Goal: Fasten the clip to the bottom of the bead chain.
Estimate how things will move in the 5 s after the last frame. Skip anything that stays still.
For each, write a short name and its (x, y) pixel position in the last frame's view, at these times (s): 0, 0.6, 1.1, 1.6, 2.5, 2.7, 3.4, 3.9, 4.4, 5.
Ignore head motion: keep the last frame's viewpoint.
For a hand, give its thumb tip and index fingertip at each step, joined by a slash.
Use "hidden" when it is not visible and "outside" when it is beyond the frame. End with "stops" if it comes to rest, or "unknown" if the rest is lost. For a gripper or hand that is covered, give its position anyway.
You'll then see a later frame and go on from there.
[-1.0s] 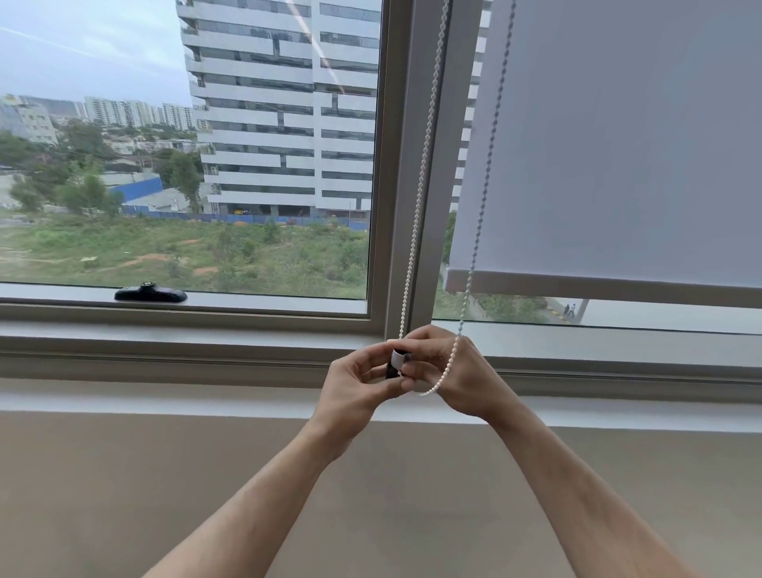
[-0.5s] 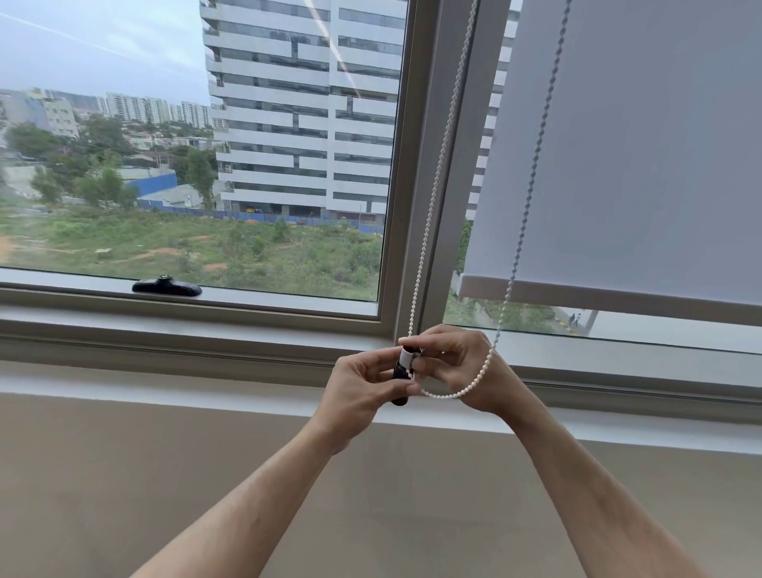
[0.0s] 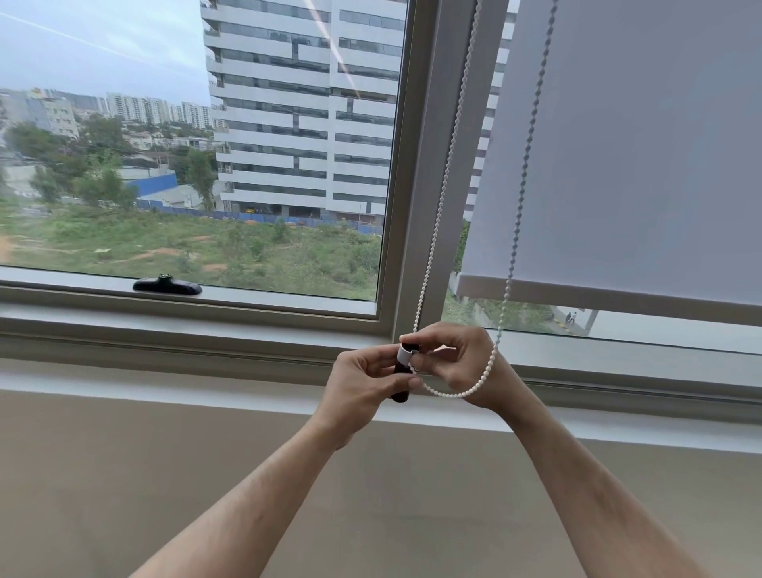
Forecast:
black and grey chain clip: (404, 372) (409, 379) (418, 374) (418, 372) (412, 373) (411, 373) (409, 391) (405, 419) (408, 419) (428, 411)
white bead chain: (438, 220) (437, 222) (411, 218) (397, 214) (469, 213) (455, 214) (434, 221) (441, 235) (446, 237) (456, 236)
left hand: (421, 383)/(420, 358) (424, 391)/(428, 364) (436, 387)/(415, 354) (429, 381)/(404, 347) (414, 385)/(400, 363) (414, 386)/(406, 361) (421, 402)/(409, 385) (414, 426)/(407, 412) (406, 432)/(412, 410) (383, 437)/(377, 414)
right hand: (411, 358)/(404, 343) (419, 366)/(412, 345) (433, 362)/(423, 345) (431, 358)/(419, 341) (420, 363)/(420, 358) (418, 365)/(419, 355) (414, 393)/(412, 376) (411, 418)/(406, 407) (414, 421)/(408, 404) (430, 439)/(443, 412)

